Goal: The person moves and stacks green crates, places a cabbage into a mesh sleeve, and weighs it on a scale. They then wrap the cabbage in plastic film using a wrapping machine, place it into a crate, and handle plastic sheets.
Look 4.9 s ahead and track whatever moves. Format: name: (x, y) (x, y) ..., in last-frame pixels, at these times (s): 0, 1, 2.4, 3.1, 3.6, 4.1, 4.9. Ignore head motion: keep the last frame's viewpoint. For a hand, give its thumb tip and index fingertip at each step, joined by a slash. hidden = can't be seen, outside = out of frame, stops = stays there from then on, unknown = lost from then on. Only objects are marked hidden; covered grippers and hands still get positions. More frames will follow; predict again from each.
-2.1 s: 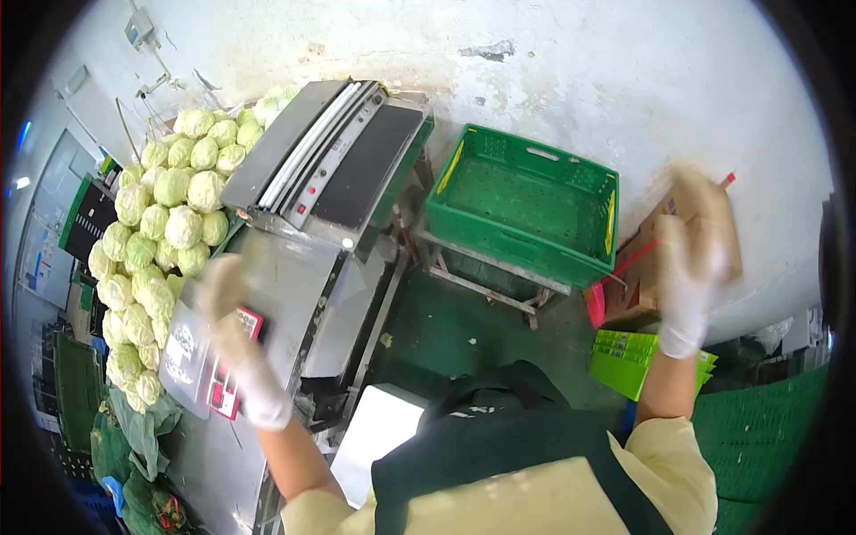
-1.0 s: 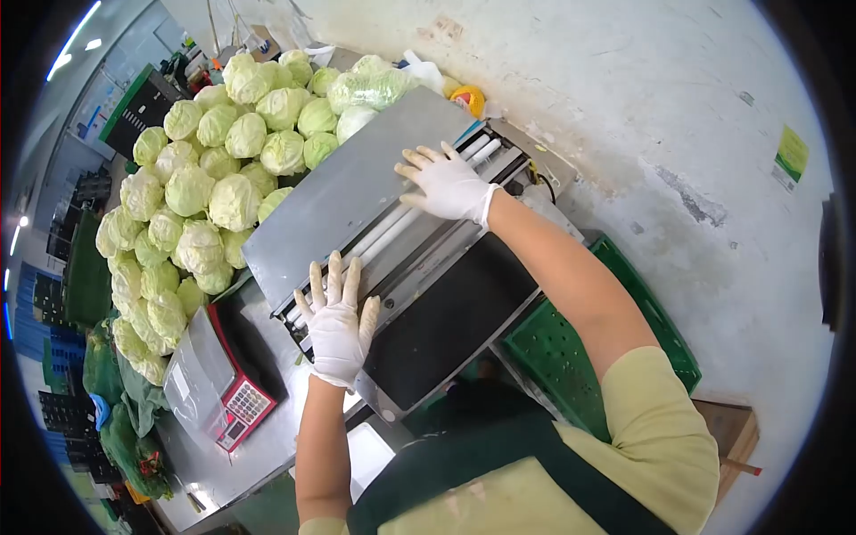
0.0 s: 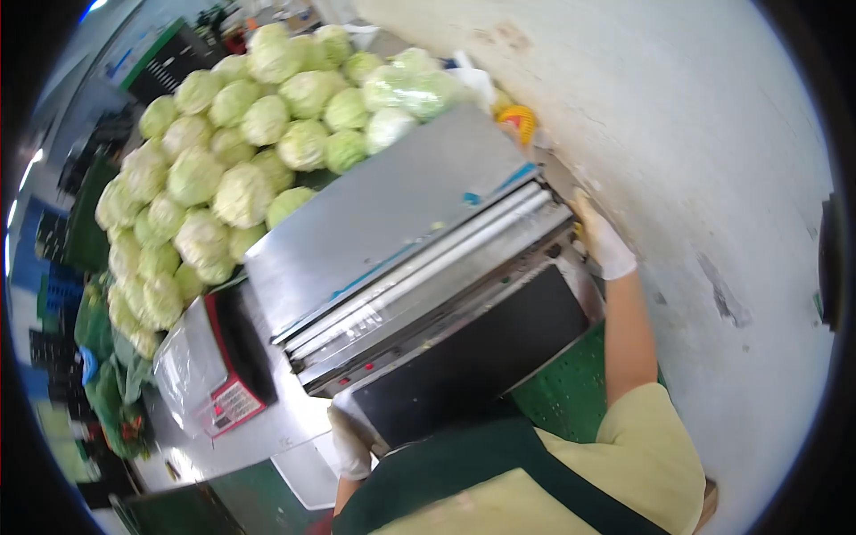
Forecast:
dark green plastic crate: (572, 388) (572, 388) (572, 388) (572, 388) (572, 388) (572, 388) (586, 399)
film-wrapped pair of cabbages: (408, 88) (408, 88) (525, 70) (626, 428) (596, 434) (582, 212) (527, 165)
film-wrapped cabbage: (389, 130) (389, 130) (402, 124) (665, 300) (614, 410) (629, 200) hidden
steel film wrapping machine: (421, 281) (408, 296) stops
left hand: (329, 410)/(348, 399) (215, 401)/(196, 385) (416, 137)/(396, 108) (622, 314)/(651, 221) (611, 420)/(617, 377) (605, 215)/(597, 129) (423, 65)/(426, 42)
right hand: (580, 190)/(554, 195) (481, 119)/(484, 97) (537, 46)/(538, 46) (642, 435)/(632, 427) (625, 451)/(621, 437) (632, 253)/(639, 239) (654, 426)/(666, 425)

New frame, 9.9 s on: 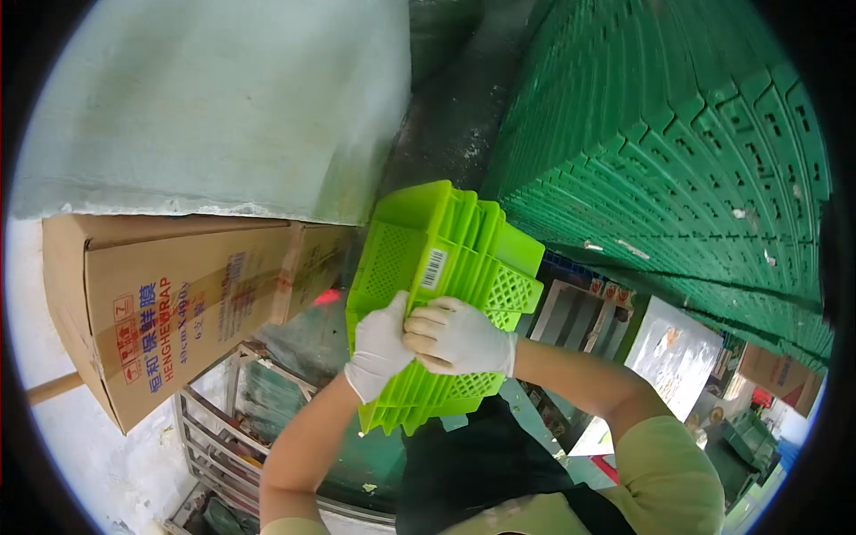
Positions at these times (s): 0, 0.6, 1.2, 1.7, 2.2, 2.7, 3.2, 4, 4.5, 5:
lime green plastic crate: (401, 294) (400, 292) (465, 327) (459, 339) (459, 352) (441, 357) (417, 339) (412, 347) (375, 437) (427, 319)
stack of lime green crates: (484, 288) (477, 346) (568, 345) (628, 341) (565, 318) (502, 296) (460, 290) (459, 298) (442, 330) (463, 246)
left hand: (424, 327)/(409, 302) (392, 381)/(385, 363) (400, 374)/(393, 372) (409, 395)/(398, 383) (412, 415)/(411, 412) (463, 360)/(469, 340) (464, 381)/(462, 364) (428, 366)/(428, 338) (435, 453)/(430, 419) (428, 339)/(427, 319)
right hand: (422, 355)/(410, 342) (452, 298)/(444, 272) (508, 250)/(512, 242) (524, 314)/(532, 305) (517, 357)/(514, 354) (492, 407)/(496, 400) (444, 340)/(454, 314) (442, 350)/(452, 321) (441, 433)/(429, 400) (449, 316)/(451, 286)

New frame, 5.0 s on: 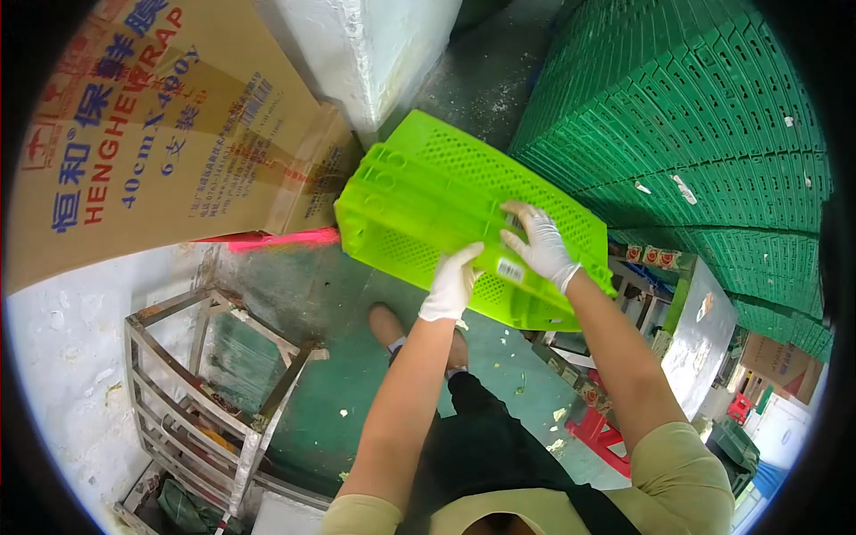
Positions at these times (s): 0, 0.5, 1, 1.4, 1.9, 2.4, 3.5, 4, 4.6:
lime green plastic crate: (455, 261) (442, 286) (456, 295) (452, 296) (452, 384) (318, 483) (203, 403) (164, 467) (164, 467)
stack of lime green crates: (488, 194) (487, 233) (482, 223) (480, 206) (477, 238) (415, 189) stops
left hand: (474, 266)/(472, 245) (452, 298)/(447, 276) (483, 327)/(480, 302) (509, 346)/(504, 319) (518, 508)/(514, 469) unknown
right hand: (504, 237)/(509, 202) (414, 238)/(421, 197) (472, 259)/(473, 217) (510, 267)/(508, 228) (611, 351)/(611, 321) (708, 402)/(661, 372) (136, 352)/(144, 341) unknown

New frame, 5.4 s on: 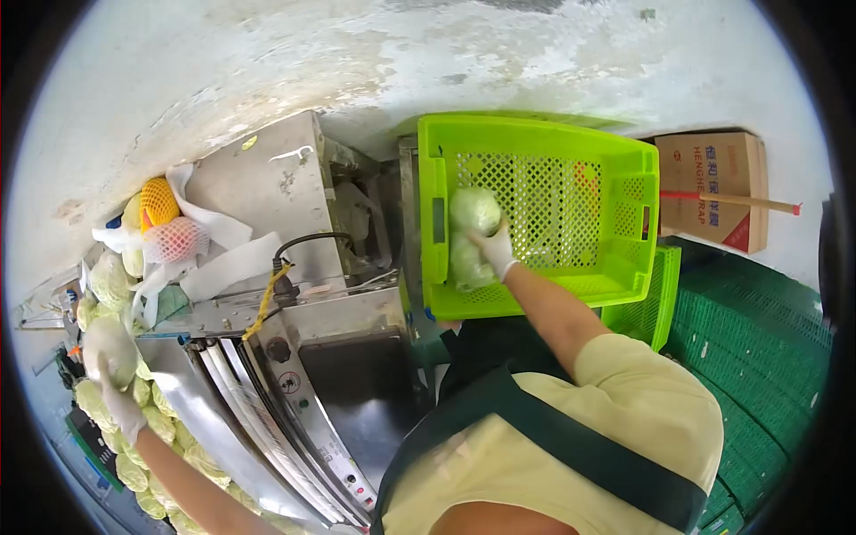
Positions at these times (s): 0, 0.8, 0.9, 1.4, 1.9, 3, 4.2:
film-wrapped cabbage: (112, 350) (509, 186) (484, 175) (464, 171) (454, 203) stops
film-wrapped cabbage: (110, 278) (110, 278) (110, 278) (110, 278) (108, 280) (458, 226) hidden
white foam mesh sleeve: (207, 214) (207, 214) (207, 214) (207, 214) (207, 214) (207, 214) (186, 226)
left hand: (104, 362)/(98, 356) (441, 329)/(424, 186) (278, 386)/(159, 306) (117, 402)/(106, 392) (105, 265)/(103, 307) (440, 372)/(416, 255) outside
right hand: (469, 230)/(498, 209) (535, 164)/(502, 162) (507, 152)/(479, 158) (480, 144)/(484, 155) (528, 209)/(540, 193) (546, 163)/(452, 158) (182, 223)/(181, 205)

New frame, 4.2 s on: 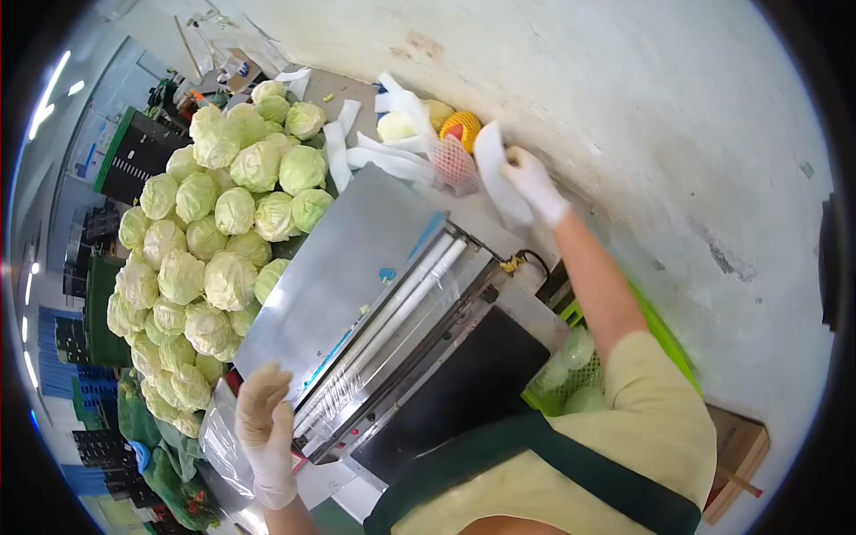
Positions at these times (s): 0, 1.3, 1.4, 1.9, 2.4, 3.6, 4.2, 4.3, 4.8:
white foam mesh sleeve: (498, 174) outside outside (276, 516) (320, 527) (230, 480) (190, 399) (193, 387) (187, 404)
left hand: (290, 405)/(269, 367) (289, 525)/(271, 520) (278, 529)/(265, 526) (249, 526)/(256, 521) (255, 514)/(260, 508) (218, 488)/(232, 468) (179, 410)/(176, 404) (180, 398)/(177, 394) (165, 401)/(173, 389)
right hand: (501, 170)/(504, 161) (301, 527)/(289, 514) (290, 530)/(282, 519) (264, 511)/(267, 507) (282, 515)/(280, 511) (217, 479)/(219, 472) (184, 382)/(184, 374) (188, 371)/(187, 363) (168, 390)/(177, 382)

